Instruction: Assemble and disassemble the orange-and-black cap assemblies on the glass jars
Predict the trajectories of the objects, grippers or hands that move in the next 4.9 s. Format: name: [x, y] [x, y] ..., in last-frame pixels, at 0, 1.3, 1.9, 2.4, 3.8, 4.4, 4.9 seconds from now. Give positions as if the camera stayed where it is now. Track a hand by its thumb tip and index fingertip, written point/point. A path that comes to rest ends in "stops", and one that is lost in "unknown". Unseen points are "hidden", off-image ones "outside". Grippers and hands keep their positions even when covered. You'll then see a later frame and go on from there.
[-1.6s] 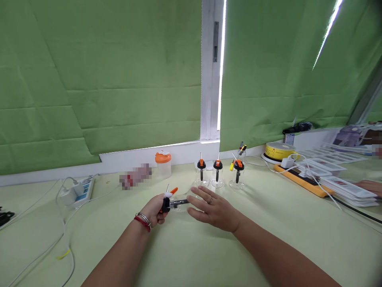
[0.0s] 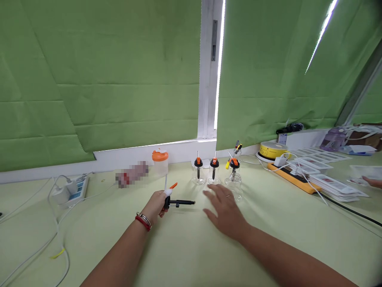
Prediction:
black cap with metal spout: [167, 203] [179, 206] stops
orange lever: [173, 187] [185, 222] stops
black pump tube: [186, 203] [195, 204] [192, 203] stops
left hand: [172, 190]/[168, 199] [186, 209]/[179, 214] [186, 208]/[179, 213] stops
right hand: [208, 207]/[204, 193] [198, 206]/[193, 201] [196, 206]/[190, 202] stops

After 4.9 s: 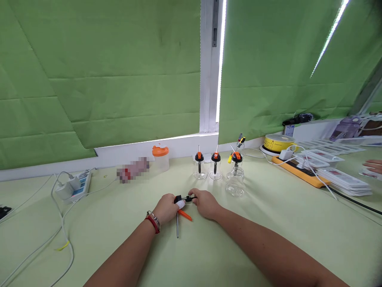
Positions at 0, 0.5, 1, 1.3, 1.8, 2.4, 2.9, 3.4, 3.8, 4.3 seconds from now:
black cap with metal spout: [178, 199] [179, 199] [178, 199] [177, 198] [172, 196] stops
orange lever: [185, 214] [186, 214] [185, 214] [184, 214] [178, 211] stops
black pump tube: [191, 198] [191, 198] [191, 198] [192, 198] [202, 191] [210, 191] [212, 189] [214, 187] [206, 197] [205, 194]
thin metal rod: [184, 199] [184, 198] [184, 198] [184, 198] [180, 194] stops
left hand: [184, 202]/[178, 209] [185, 202]/[178, 208] [185, 201]/[177, 208] [184, 201]/[177, 207] [177, 197]/[172, 204] stops
right hand: [195, 200]/[190, 196] [195, 200]/[191, 196] [195, 200]/[191, 197] [196, 200]/[192, 197] [204, 194]/[202, 193] [209, 189]/[210, 192] [213, 185]/[216, 189] [215, 184]/[215, 187] [209, 202]/[210, 198] [207, 197]/[205, 193]

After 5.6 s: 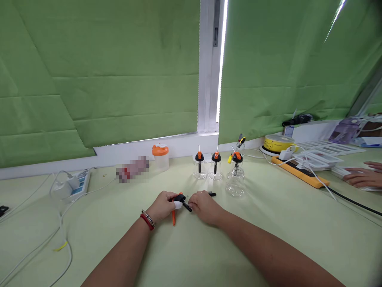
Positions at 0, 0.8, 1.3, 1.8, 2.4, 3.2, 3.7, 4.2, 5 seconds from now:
black cap with metal spout: [180, 199] [185, 215] [188, 229] [170, 195] [192, 179] [170, 190] [149, 194] [150, 194] [154, 193]
orange lever: [174, 217] [170, 231] [169, 241] [163, 209] [166, 203] [170, 194] stops
thin metal rod: hidden [184, 204] [190, 215] [184, 204] [183, 200] stops
left hand: [181, 204]/[182, 206] [184, 223]/[185, 222] [185, 244]/[191, 236] [172, 199]/[172, 200] [172, 193]/[170, 198] [176, 194]/[176, 188] [153, 193]/[148, 195] [154, 193]/[149, 194] [155, 186]/[151, 182]
right hand: [191, 203]/[190, 209] [189, 208]/[187, 204] [187, 204]/[191, 208] [190, 207]/[186, 210] [199, 184]/[196, 187] [189, 198]/[182, 192] unknown

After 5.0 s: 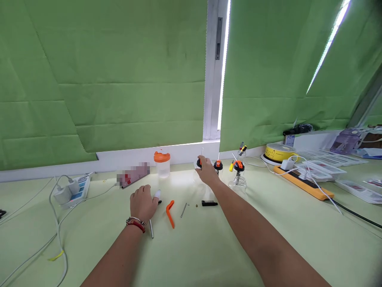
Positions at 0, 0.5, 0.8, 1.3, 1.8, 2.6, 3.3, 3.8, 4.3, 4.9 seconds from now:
clear glass jar: [201, 176] [179, 221] [177, 245] [167, 264] [167, 261] [166, 259] [168, 259] [170, 254] [182, 234] [191, 221]
orange-and-black cap assembly: [201, 163] [173, 188] [175, 202] [173, 218] [172, 219] [171, 217] [171, 216] [166, 214] [163, 210] [167, 217]
left hand: [156, 193]/[152, 189] [187, 208]/[178, 177] [182, 211]/[187, 197] [177, 219]/[181, 218] [176, 216]/[180, 219] [176, 215]/[179, 217] [175, 215]/[180, 217] [169, 209]/[174, 211] [163, 203]/[168, 201] [171, 206]/[173, 211]
right hand: [197, 169]/[198, 158] [181, 196]/[177, 179] [205, 185]/[205, 199] [201, 207]/[206, 221] [199, 212]/[201, 213] [199, 209]/[201, 213] [200, 211]/[201, 210] [201, 211]/[196, 216] [199, 209]/[199, 215] [202, 213]/[196, 214]

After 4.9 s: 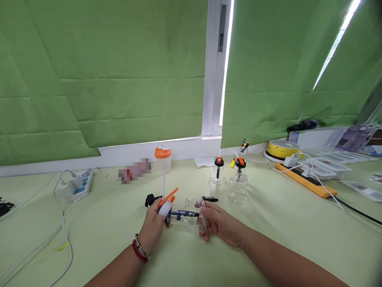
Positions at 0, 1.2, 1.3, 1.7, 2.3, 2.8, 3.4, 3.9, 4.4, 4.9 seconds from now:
clear glass jar: [238, 190] [238, 190] [238, 190] [238, 190] [238, 190] [238, 190] [230, 186] stops
clear glass jar: [191, 216] [192, 219] [194, 219] [196, 221] [208, 220] [263, 190] [252, 190] stops
orange-and-black cap assembly: [167, 211] [170, 214] [170, 215] [170, 219] [165, 214] [168, 213] [168, 213] [177, 225] [178, 219] [177, 218]
left hand: [171, 201]/[173, 206] [173, 201]/[174, 210] [174, 200]/[175, 211] [174, 200]/[176, 216] [167, 198]/[167, 212] [170, 201]/[169, 211] [170, 199]/[169, 214] [175, 208]/[179, 218] [188, 224]/[183, 228] [185, 220]/[176, 229]
right hand: [202, 208]/[196, 209] [197, 220]/[195, 202] [199, 236]/[195, 205] [206, 239]/[199, 208] [223, 221]/[212, 223] [254, 197]/[269, 186] [246, 198]/[266, 184] [209, 231]/[196, 223] [200, 212]/[204, 225] [200, 222]/[193, 214]

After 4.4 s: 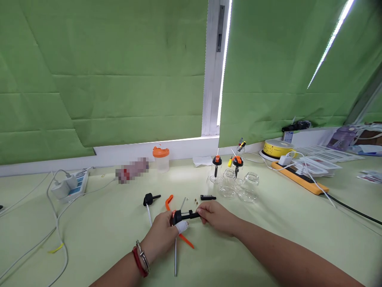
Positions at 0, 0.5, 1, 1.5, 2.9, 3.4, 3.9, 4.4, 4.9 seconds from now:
left hand: [188, 222]/[182, 226] [184, 219]/[175, 228] [185, 217]/[177, 227] stops
right hand: [199, 210]/[203, 223] [199, 220]/[191, 212] [196, 217]/[189, 211] stops

